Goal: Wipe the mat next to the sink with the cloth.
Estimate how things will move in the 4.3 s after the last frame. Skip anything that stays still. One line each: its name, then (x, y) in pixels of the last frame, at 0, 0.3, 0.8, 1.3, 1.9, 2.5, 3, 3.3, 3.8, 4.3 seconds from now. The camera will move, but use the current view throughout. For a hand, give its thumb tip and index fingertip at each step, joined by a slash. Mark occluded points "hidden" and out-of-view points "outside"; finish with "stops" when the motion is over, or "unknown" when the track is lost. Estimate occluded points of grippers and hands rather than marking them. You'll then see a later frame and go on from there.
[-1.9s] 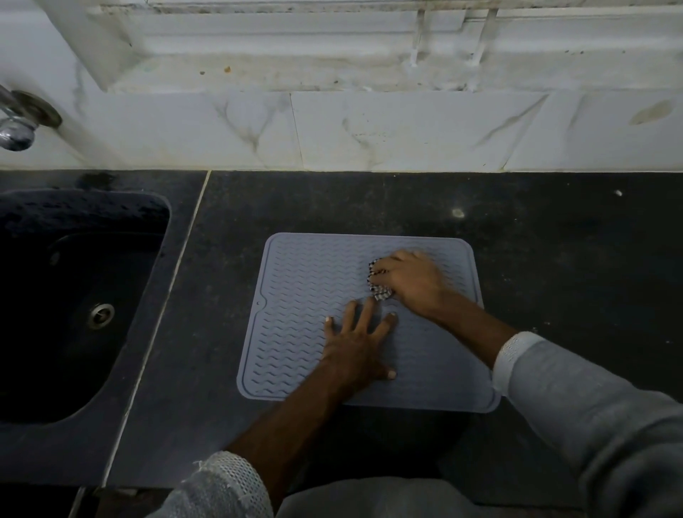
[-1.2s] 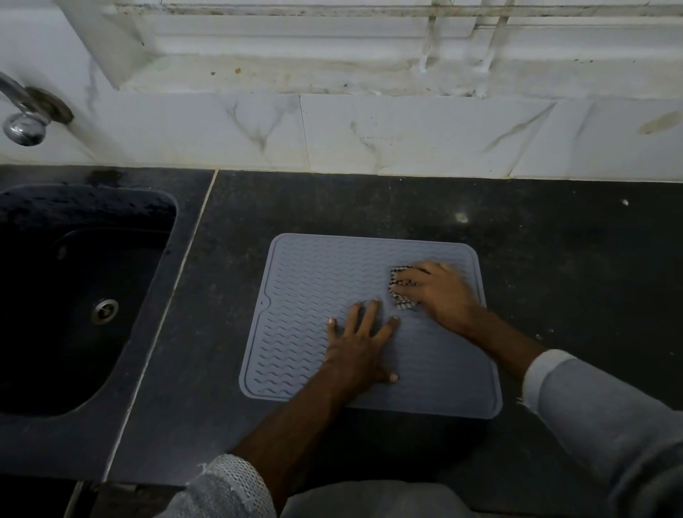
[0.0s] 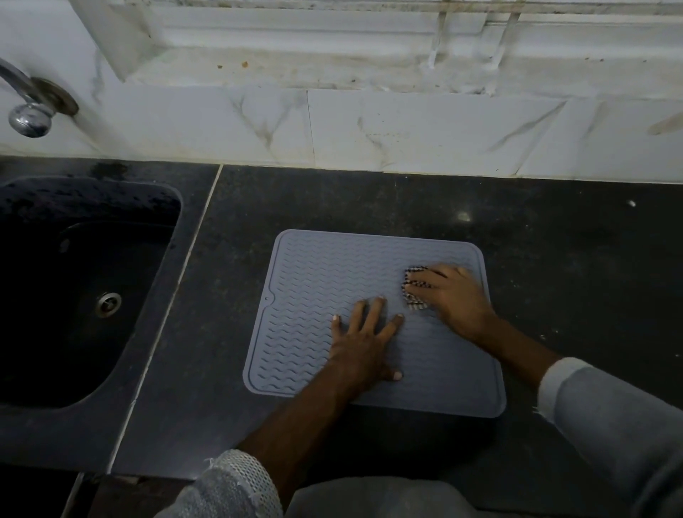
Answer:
black-and-white checkered cloth: (416, 288) (424, 288) (358, 285) (376, 277) (366, 282) (398, 288) (336, 286) (375, 288) (363, 287) (339, 286)
left hand: (398, 376)/(399, 311) (390, 370)/(393, 306) (364, 372)/(365, 305) (363, 372)/(365, 305) (363, 373)/(365, 305) (353, 362)/(351, 297) (326, 366)/(325, 302) stops
right hand: (422, 305)/(405, 284) (432, 306)/(414, 285) (369, 291)/(348, 278) (391, 291)/(368, 274) (379, 292)/(360, 279) (413, 310)/(392, 289) (350, 296)/(325, 282) (391, 304)/(369, 290) (379, 302)/(355, 288) (359, 301)/(336, 287)

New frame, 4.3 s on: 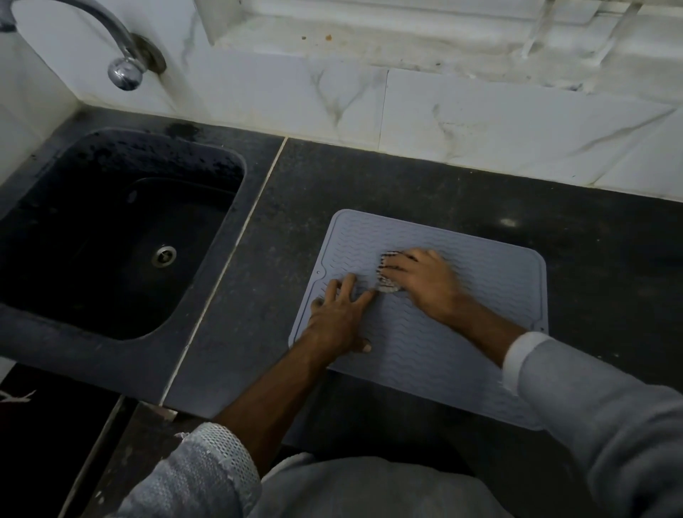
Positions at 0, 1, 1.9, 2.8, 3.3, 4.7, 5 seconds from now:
black-and-white checkered cloth: (390, 272) (367, 271) (379, 268) (349, 265) (374, 273) (380, 292) (391, 299)
left hand: (366, 349)/(373, 284) (362, 349)/(367, 292) (362, 350)/(367, 292) (363, 349)/(366, 290) (349, 347)/(340, 295) (342, 351)/(338, 301) (342, 351)/(338, 301)
right hand: (408, 290)/(387, 272) (377, 281)/(358, 265) (388, 275)/(370, 258) (353, 276)/(339, 256) (387, 284)/(366, 267) (398, 312)/(376, 292) (411, 318)/(386, 298)

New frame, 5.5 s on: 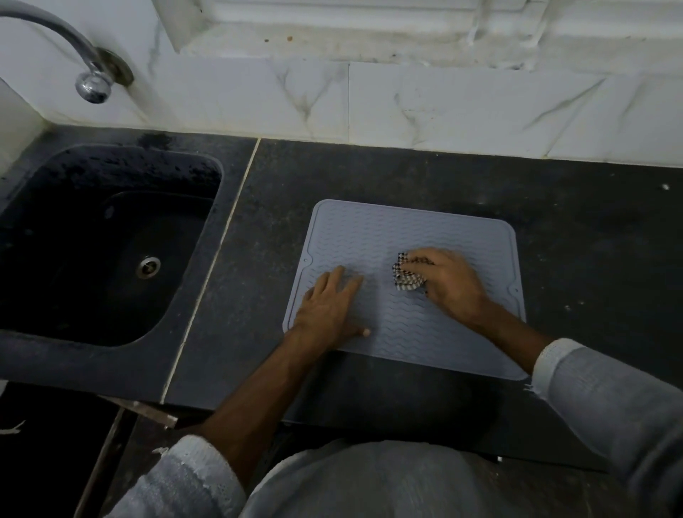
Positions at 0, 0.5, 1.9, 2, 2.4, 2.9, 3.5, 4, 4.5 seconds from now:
black-and-white checkered cloth: (409, 271) (408, 283) (450, 292) (451, 291) (443, 282) (468, 288) (481, 291) (494, 298) (502, 298)
left hand: (368, 331)/(359, 270) (378, 340)/(369, 270) (379, 339)/(370, 270) (379, 339)/(374, 270) (429, 348)/(423, 268) (429, 350)/(421, 266) (426, 349)/(423, 271) stops
right hand: (423, 286)/(407, 266) (424, 298)/(398, 280) (464, 311)/(441, 290) (463, 312)/(442, 291) (454, 293)/(433, 272) (477, 295)/(461, 283) (488, 304)/(476, 282) (505, 321)/(491, 294) (515, 326)/(498, 298)

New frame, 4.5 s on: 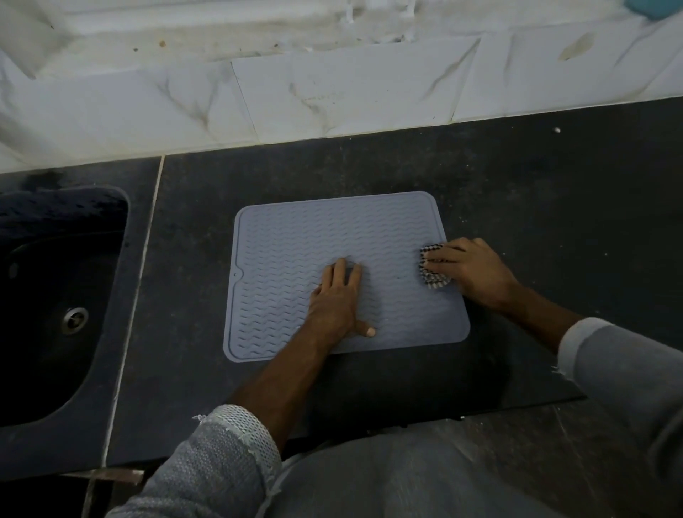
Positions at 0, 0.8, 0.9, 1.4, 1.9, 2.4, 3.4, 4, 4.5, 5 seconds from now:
black-and-white checkered cloth: (433, 266) (413, 280) (429, 279) (426, 280) (411, 286) (432, 283) (357, 287) (358, 288) (394, 285) (340, 286)
left hand: (371, 334)/(355, 261) (373, 329)/(366, 279) (372, 329)/(365, 278) (372, 329)/(365, 278) (373, 331)/(366, 280) (356, 330)/(350, 280) (343, 337)/(337, 285) (344, 338)/(336, 285) (310, 335)/(307, 286) (293, 336)/(286, 290)
right hand: (450, 290)/(429, 267) (428, 301)/(408, 283) (446, 300)/(425, 282) (438, 302)/(419, 282) (428, 302)/(407, 286) (447, 297)/(426, 281) (370, 298)/(350, 286) (374, 302)/(352, 287) (409, 298)/(391, 284) (357, 298)/(332, 286)

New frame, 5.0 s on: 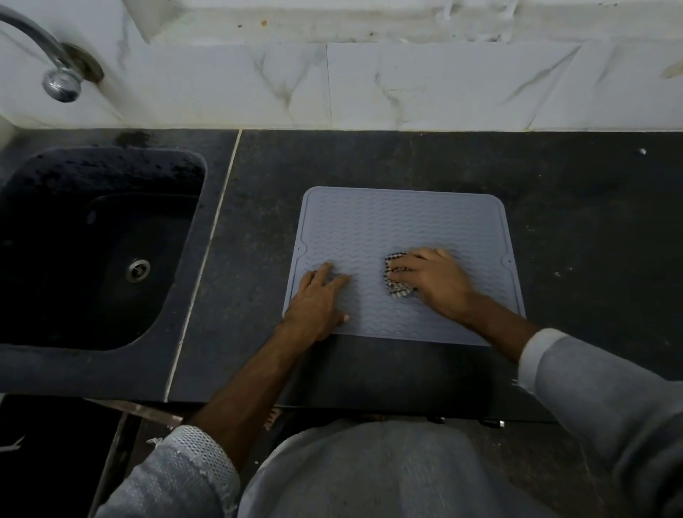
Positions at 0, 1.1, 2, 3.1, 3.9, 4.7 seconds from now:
black-and-white checkered cloth: (399, 274) (370, 275) (404, 278) (402, 278) (375, 278) (314, 280)
left hand: (346, 315)/(345, 271) (349, 318)/(346, 272) (348, 319)/(344, 273) (320, 297)/(321, 257) (318, 303)/(312, 248) (298, 298)/(309, 245)
right hand: (414, 289)/(391, 273) (385, 287)/(361, 272) (420, 293)/(397, 278) (413, 304)/(398, 281) (392, 302)/(369, 284) (320, 288)/(303, 279)

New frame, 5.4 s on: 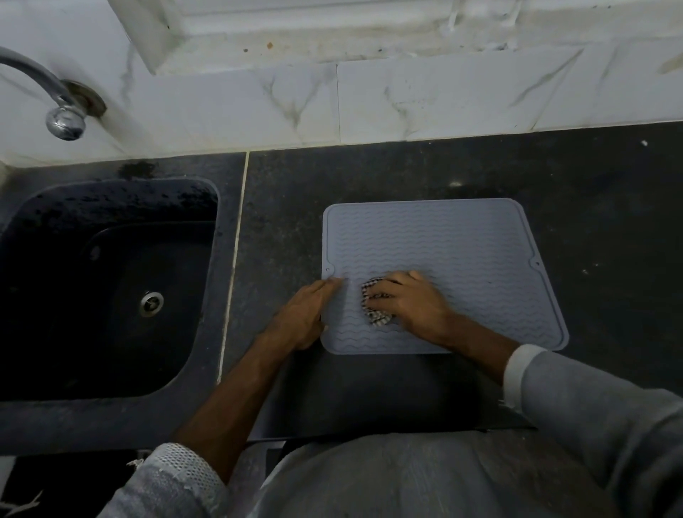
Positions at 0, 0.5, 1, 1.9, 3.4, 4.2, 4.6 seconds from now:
black-and-white checkered cloth: (377, 301) (370, 330) (382, 333) (424, 330) (446, 320) (488, 320) (495, 326)
left hand: (332, 316)/(335, 273) (328, 320)/(335, 280) (326, 328)/(339, 284) (387, 349)/(389, 291) (385, 348)/(391, 290) (454, 344)/(456, 282) (458, 343)/(458, 285)
right hand: (396, 318)/(371, 307) (382, 338)/(363, 335) (398, 344)/(375, 339) (442, 345)/(419, 335) (459, 331)/(440, 323) (508, 334)/(481, 319) (519, 345)/(492, 329)

